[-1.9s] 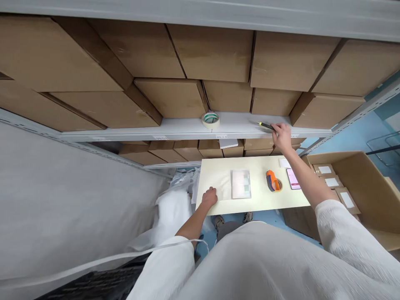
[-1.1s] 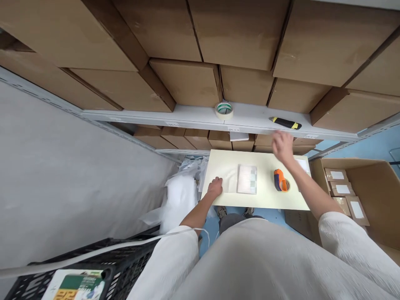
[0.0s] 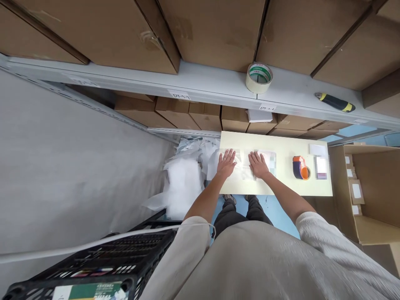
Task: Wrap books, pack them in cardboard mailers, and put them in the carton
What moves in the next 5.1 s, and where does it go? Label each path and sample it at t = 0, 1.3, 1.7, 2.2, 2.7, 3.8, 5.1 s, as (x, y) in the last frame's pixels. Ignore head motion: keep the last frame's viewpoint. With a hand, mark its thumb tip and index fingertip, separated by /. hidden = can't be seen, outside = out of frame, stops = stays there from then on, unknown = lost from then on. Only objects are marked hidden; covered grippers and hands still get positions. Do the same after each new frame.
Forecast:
white foam sheet piece: (235, 163) (229, 168) (209, 168) (172, 178) (176, 179) hidden hidden
small book in white foam wrap: (267, 164) (267, 164) (267, 164) (267, 164) (267, 164) (266, 166) (244, 163)
left hand: (235, 162)/(236, 151) (220, 168)/(226, 165) (203, 174)/(208, 168) (164, 189)/(169, 180) (173, 190)/(175, 181) (253, 168)/(257, 163) (234, 160)/(233, 161)
right hand: (250, 166)/(248, 154) (249, 168)/(248, 157) (249, 168)/(249, 157) (250, 167)/(250, 157) (250, 168)/(250, 156) (272, 170)/(274, 161) (251, 168)/(251, 166)

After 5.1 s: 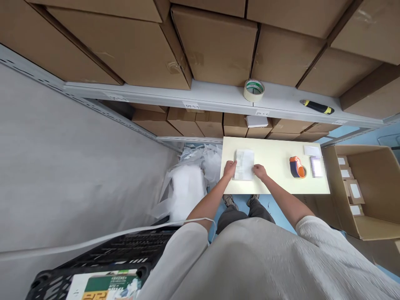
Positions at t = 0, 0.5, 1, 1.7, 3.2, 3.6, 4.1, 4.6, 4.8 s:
small book in white foam wrap: (244, 164) (239, 161) (234, 153) (234, 154) (236, 148) stops
right hand: (252, 168)/(252, 167) (245, 164)/(247, 164) (241, 156)/(242, 154) (254, 164)/(253, 162) outside outside outside outside outside

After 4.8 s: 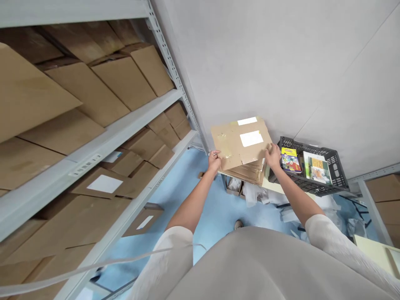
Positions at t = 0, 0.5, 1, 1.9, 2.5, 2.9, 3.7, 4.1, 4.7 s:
cardboard mailer box with white labels: (242, 142) (295, 158) (391, 240) outside outside outside outside outside outside
left hand: (222, 158)/(219, 153) (268, 158)/(269, 151) (356, 213)/(365, 207) (394, 260)/outside (399, 261)/outside outside outside outside outside
right hand: (266, 150)/(270, 144) (324, 171)/(332, 166) outside outside outside outside outside outside outside

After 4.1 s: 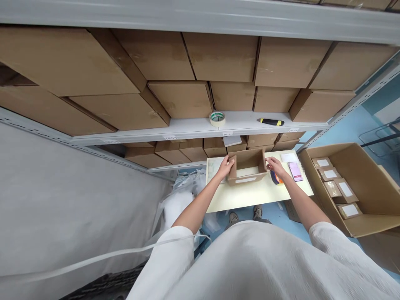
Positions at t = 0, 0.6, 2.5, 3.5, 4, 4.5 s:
orange and blue tape dispenser: (276, 177) (276, 177) hidden (274, 172) (274, 174) (276, 165)
left hand: (234, 159)/(233, 153) (228, 163)/(230, 158) (235, 174)/(235, 162) (252, 178)/(253, 169) stops

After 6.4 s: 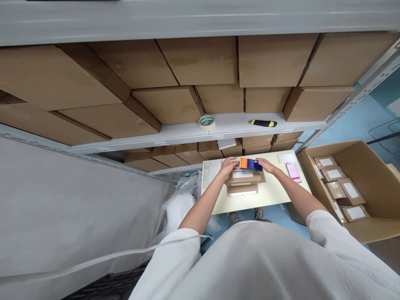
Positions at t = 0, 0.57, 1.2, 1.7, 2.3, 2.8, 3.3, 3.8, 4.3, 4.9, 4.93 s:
orange and blue tape dispenser: (251, 165) (249, 165) (240, 167) (236, 168) (234, 168) (234, 170) (263, 167) (275, 166) (266, 166) (274, 168) (274, 168)
left hand: (240, 161)/(236, 159) (238, 165)/(233, 159) (218, 168)/(211, 165) (218, 174)/(213, 170) (225, 173)/(223, 169) (232, 177)/(232, 163) stops
right hand: (257, 161)/(258, 165) (255, 174)/(255, 167) (254, 172)/(253, 166) (253, 172)/(253, 165) (252, 172)/(252, 165) (252, 171)/(250, 165) (278, 171)/(274, 166) (285, 171)/(280, 166) (270, 172)/(268, 167) (275, 169)/(277, 171) (276, 170)/(277, 171)

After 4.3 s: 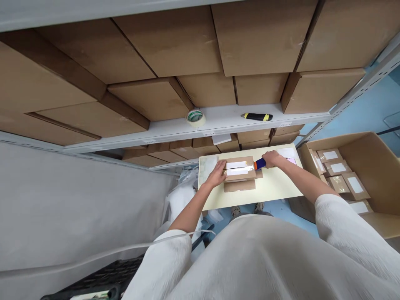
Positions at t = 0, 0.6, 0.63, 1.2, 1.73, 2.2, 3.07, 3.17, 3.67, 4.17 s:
cardboard mailer box with white labels: (240, 172) (239, 172) (239, 172) (238, 173) (236, 173) (232, 167) (237, 170) (235, 169) (237, 173) (237, 173)
orange and blue tape dispenser: (260, 164) (269, 166) (269, 166) (269, 170) (270, 178) stops
left hand: (226, 176)/(227, 160) (226, 176)/(227, 161) (226, 176)/(227, 161) (227, 176)/(227, 161) (228, 167)/(223, 159) (220, 163)/(217, 162) unknown
right hand: (267, 168)/(264, 163) (273, 166)/(275, 167) (274, 166)/(275, 167) (270, 172)/(271, 171) (246, 165)/(251, 157) (248, 163)/(253, 159) (252, 167)/(257, 160) (253, 166)/(258, 158) (259, 165)/(260, 159) (256, 166)/(253, 160)

